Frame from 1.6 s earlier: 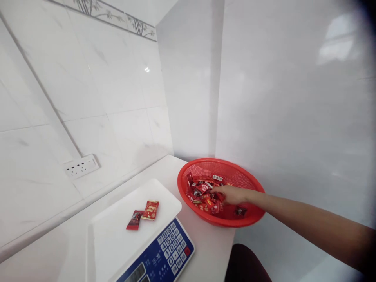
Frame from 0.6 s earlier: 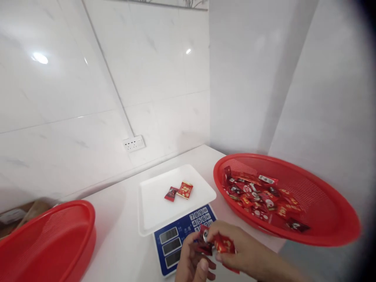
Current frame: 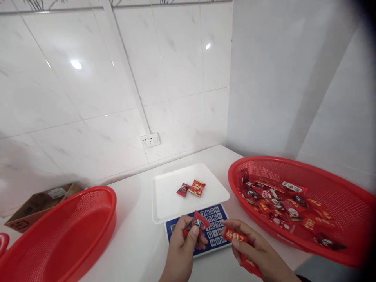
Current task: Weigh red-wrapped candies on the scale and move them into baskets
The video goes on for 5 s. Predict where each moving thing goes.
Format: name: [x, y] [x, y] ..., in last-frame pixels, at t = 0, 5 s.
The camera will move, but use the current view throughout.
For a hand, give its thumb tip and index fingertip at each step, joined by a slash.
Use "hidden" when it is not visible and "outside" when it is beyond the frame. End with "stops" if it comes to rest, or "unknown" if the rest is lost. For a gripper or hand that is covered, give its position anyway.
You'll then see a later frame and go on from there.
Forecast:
long red packet with gold lettering: [243, 249] [172, 186]
dark red candy with cartoon face: [198, 223] [223, 261]
left hand: [200, 224]/[202, 228] [213, 244]/[226, 263]
right hand: [228, 237]/[220, 225] [200, 198]/[193, 187]

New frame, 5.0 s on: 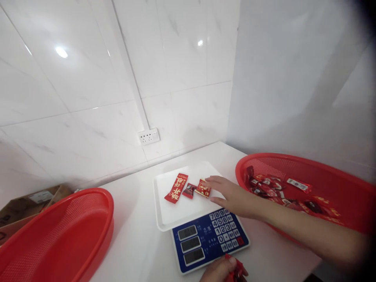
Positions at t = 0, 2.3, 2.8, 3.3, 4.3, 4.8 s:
dark red candy with cartoon face: [237, 269] [195, 205] [195, 205] [195, 205] [195, 205] [199, 205]
yellow and red snack packet: hidden [327, 199] [248, 195] [183, 193] stops
plain red candy packet: [230, 274] hidden hidden hidden [251, 276] [267, 274]
right hand: [211, 200]/[201, 187] [332, 202]/[321, 184] [253, 193]/[247, 183] [227, 220]/[218, 211] [246, 255]/[236, 268] [251, 253]/[254, 268]

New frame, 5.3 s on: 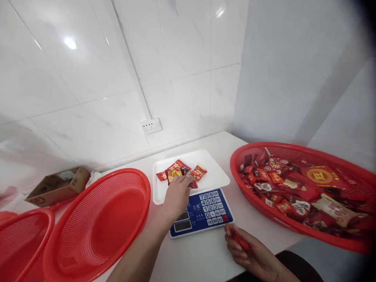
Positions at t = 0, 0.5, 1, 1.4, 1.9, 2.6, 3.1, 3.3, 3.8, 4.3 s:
red and gold square candy: [198, 172] [198, 172] [198, 172] [198, 172] [198, 172] [198, 172] [201, 170] [214, 167] [279, 174] hidden
dark red candy with cartoon face: [193, 184] [232, 239] [228, 239] [224, 242] [223, 241] [222, 240] [222, 239] [223, 239] [223, 237] [224, 236]
plain red candy packet: [240, 239] [242, 252] [242, 254] [241, 256] [242, 255] [241, 254] [240, 251] [243, 253] hidden hidden
left hand: [189, 186]/[196, 181] [228, 247]/[237, 234] [230, 245]/[232, 230] [183, 180]/[181, 167] [185, 173]/[184, 168] [188, 168]/[191, 165] [203, 177]/[199, 170] [218, 175]/[216, 165] [283, 179]/[279, 173] [261, 175]/[260, 168]
right hand: [231, 225]/[229, 235] [233, 230]/[230, 248] [228, 238]/[227, 245] [228, 241]/[220, 242] [229, 239]/[221, 242] [228, 239]/[218, 240] [230, 240]/[215, 237] [234, 244]/[218, 240] [236, 248]/[222, 240] [237, 245]/[221, 243]

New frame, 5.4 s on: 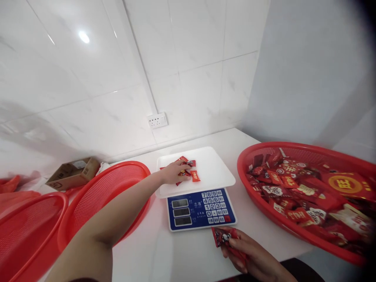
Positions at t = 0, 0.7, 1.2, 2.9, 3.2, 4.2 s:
long red packet with gold lettering: [178, 161] [178, 161] [178, 161] [153, 163] hidden hidden
left hand: [191, 179]/[193, 169] [162, 192]/[165, 187] [165, 189]/[168, 183] [147, 173]/[152, 163] [171, 179]/[170, 165] [141, 182]/[138, 174]

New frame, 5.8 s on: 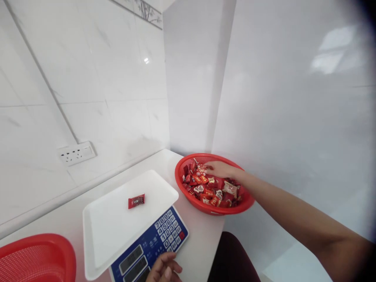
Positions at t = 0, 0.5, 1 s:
large red packet with gold circle: hidden [220, 168] [195, 164]
right hand: [204, 172]/[202, 169] [216, 168]/[216, 166] [197, 161]/[194, 159]

